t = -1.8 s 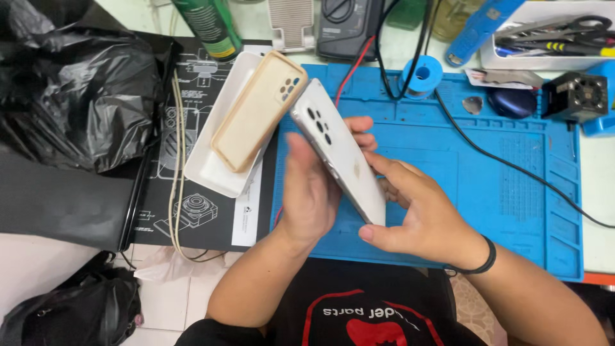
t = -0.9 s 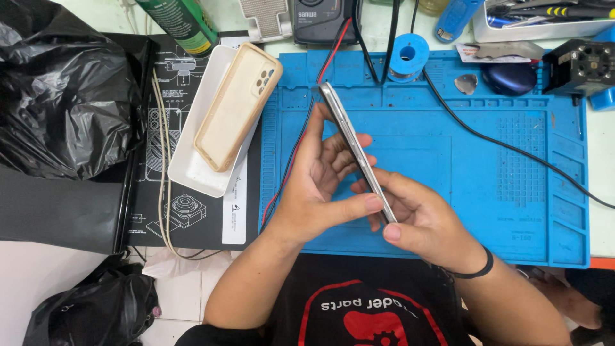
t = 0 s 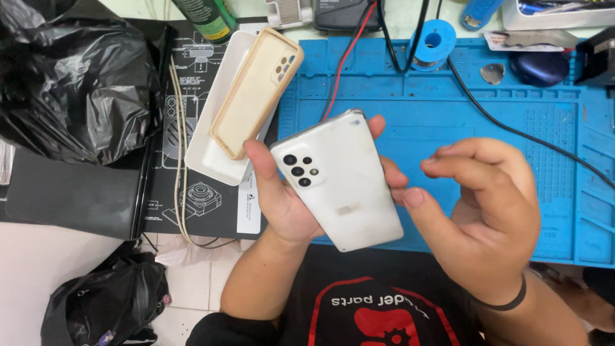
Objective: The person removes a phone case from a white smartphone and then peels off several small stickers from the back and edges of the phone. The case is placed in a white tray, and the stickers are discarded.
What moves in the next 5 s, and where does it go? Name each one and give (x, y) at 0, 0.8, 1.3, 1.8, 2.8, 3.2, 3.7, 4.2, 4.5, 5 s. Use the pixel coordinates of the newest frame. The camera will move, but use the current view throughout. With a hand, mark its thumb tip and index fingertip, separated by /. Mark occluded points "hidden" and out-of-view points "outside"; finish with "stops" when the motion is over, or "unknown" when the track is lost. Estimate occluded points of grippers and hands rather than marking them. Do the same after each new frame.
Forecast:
white smartphone: (340, 185) (366, 211) (369, 199) (351, 169) (365, 155) (355, 150) (345, 150) (342, 160) (337, 166) (341, 172)
left hand: (239, 145)/(369, 136) (279, 142)/(411, 173) (282, 125)/(412, 153) (253, 117)/(369, 108) (308, 97)/(335, 109) (315, 101)/(331, 109) (294, 117)/(302, 109) (283, 134)/(294, 125) (274, 147)/(291, 137) (295, 171)/(294, 148)
right hand: (406, 192)/(433, 163) (415, 178)/(417, 153) (419, 151)/(412, 128) (404, 201)/(419, 157) (387, 189)/(399, 163) (392, 186)/(389, 150) (394, 191)/(392, 171) (399, 205)/(398, 184) (400, 217)/(393, 195) (395, 220)/(390, 194)

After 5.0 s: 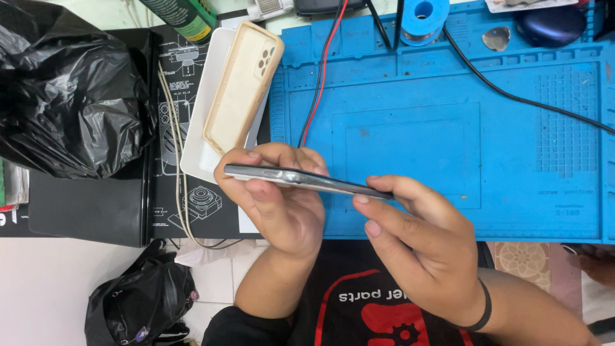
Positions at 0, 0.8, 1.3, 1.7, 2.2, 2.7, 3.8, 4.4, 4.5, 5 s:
white smartphone: (307, 181) (342, 169) (381, 168) (387, 180) (386, 177) (393, 179) (383, 185) (390, 183) (393, 190) (395, 204)
left hand: (253, 187)/(258, 160) (327, 161)/(299, 150) (365, 136)/(352, 124) (353, 112)/(375, 120) (352, 112)/(371, 117) (359, 114)/(377, 119) (372, 136)/(366, 135) (376, 139)/(366, 132) (378, 140)/(371, 135) (379, 146)/(379, 146)
right hand: (371, 224)/(362, 198) (395, 203)/(388, 172) (422, 178)/(434, 136) (402, 190)/(409, 138) (406, 175)/(411, 131) (407, 157)/(419, 117) (421, 156)/(415, 117) (426, 155)/(445, 130) (425, 162)/(444, 140) (423, 174)/(444, 156)

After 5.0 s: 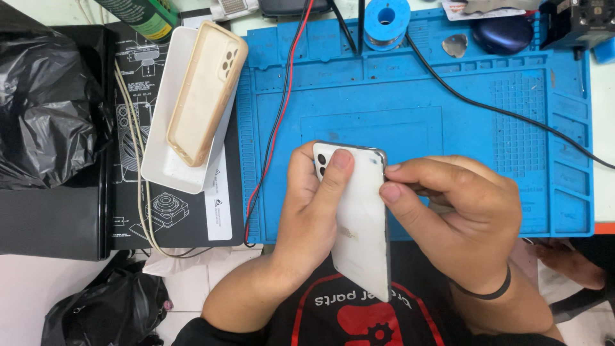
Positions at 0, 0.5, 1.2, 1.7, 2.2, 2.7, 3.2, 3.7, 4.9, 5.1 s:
white smartphone: (357, 214) (362, 217) (368, 223) (368, 222) (367, 214) (364, 213) (371, 212) (366, 214) (359, 203) (359, 202)
left hand: (339, 158)/(341, 157) (349, 165)/(348, 164) (353, 172)/(348, 168) (355, 171)/(348, 163) (363, 169)/(347, 160) (371, 168)/(349, 157) (375, 178)/(352, 152) (372, 174)/(352, 148) (370, 170)/(353, 147) (368, 167)/(352, 149)
right hand: (382, 185)/(401, 168) (390, 188)/(404, 175) (403, 197)/(416, 184) (409, 181)/(434, 166) (416, 175)/(430, 158) (422, 182)/(437, 130) (421, 169)/(458, 133) (411, 161)/(435, 135) (401, 160)/(430, 123) (402, 157)/(427, 123)

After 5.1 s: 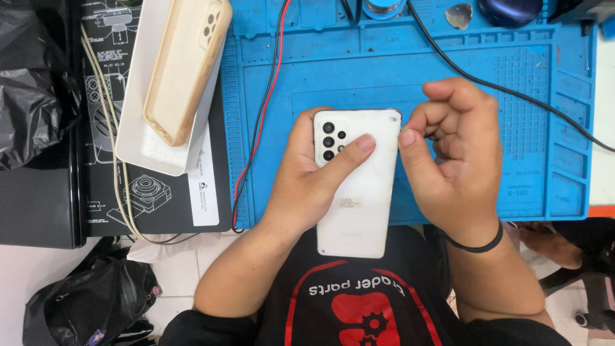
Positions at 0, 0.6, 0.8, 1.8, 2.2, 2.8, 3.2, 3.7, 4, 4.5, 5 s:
white smartphone: (356, 183) (348, 181) (343, 180) (331, 180) (317, 159) (326, 175) (325, 172) (325, 173) (319, 178) (316, 167) (319, 152)
small clear sticker: hidden hidden hidden (373, 152) (369, 168) (399, 124) (399, 130) (399, 135) (391, 148) (361, 144) (362, 121)
left hand: (367, 143)/(349, 123) (356, 138)/(338, 120) (352, 141)/(331, 117) (334, 136)/(323, 120) (312, 116)/(303, 108) (324, 131)/(317, 121) (321, 129)/(318, 118) (321, 131)/(320, 117) (307, 127)/(313, 115) (288, 115)/(302, 109) (291, 102)/(308, 104)
right hand: (404, 132)/(435, 92) (393, 132)/(415, 99) (381, 143)/(400, 118) (368, 145)/(384, 143) (379, 168)/(389, 163) (420, 148)/(410, 129) (418, 145)/(412, 131) (414, 150)/(414, 137) (408, 162)/(407, 147) (340, 213)/(373, 149) (350, 181)/(375, 126)

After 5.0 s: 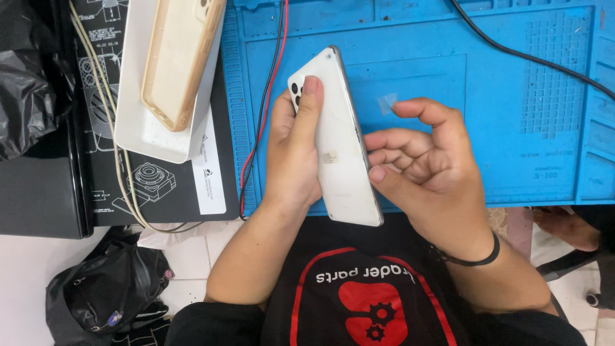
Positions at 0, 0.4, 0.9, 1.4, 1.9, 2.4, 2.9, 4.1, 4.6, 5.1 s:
white smartphone: (338, 139) (326, 152) (302, 162) (302, 163) (292, 162) (298, 138) (292, 149) (360, 119) (356, 117) (323, 114)
small clear sticker: (387, 103) (363, 129) (374, 160) (364, 156) (415, 160) hidden hidden hidden hidden hidden
left hand: (308, 83)/(325, 86) (313, 91)/(319, 91) (271, 98)/(322, 90) (268, 98)/(323, 90) (254, 101)/(313, 92) (271, 96)/(310, 79) (263, 94)/(302, 75) (324, 140)/(322, 68) (334, 165)/(312, 73) (331, 116)/(317, 58)
right hand: (373, 171)/(402, 109) (374, 170)/(380, 128) (380, 165)/(388, 149) (386, 166)/(391, 127) (432, 164)/(433, 149) outside outside (400, 126)/(403, 91) (390, 123)/(400, 86) (339, 150)/(366, 116)

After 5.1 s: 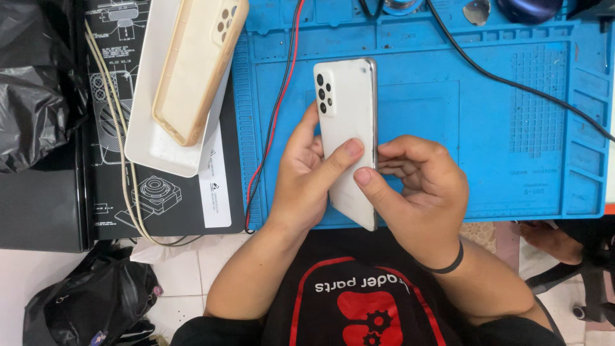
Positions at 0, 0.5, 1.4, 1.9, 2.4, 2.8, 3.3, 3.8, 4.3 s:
white smartphone: (349, 142) (347, 138) (343, 138) (343, 141) (339, 141) (339, 139) (341, 137) (346, 143) (328, 139)
small clear sticker: hidden hidden hidden hidden hidden hidden hidden (383, 173) (400, 206)
left hand: (358, 144)/(342, 93) (363, 149)/(336, 91) (361, 147)/(332, 93) (357, 148)/(324, 92) (357, 148)/(325, 97) (357, 146)/(321, 95) (357, 142)/(320, 93) (359, 147)/(324, 95) (344, 141)/(321, 100)
right hand: (363, 174)/(389, 144) (368, 165)/(390, 151) (386, 147)/(402, 130) (385, 148)/(390, 144) (386, 146)/(409, 128) (391, 143)/(412, 130) (384, 150)/(393, 141) (393, 175)/(417, 159) (411, 186)/(433, 164)

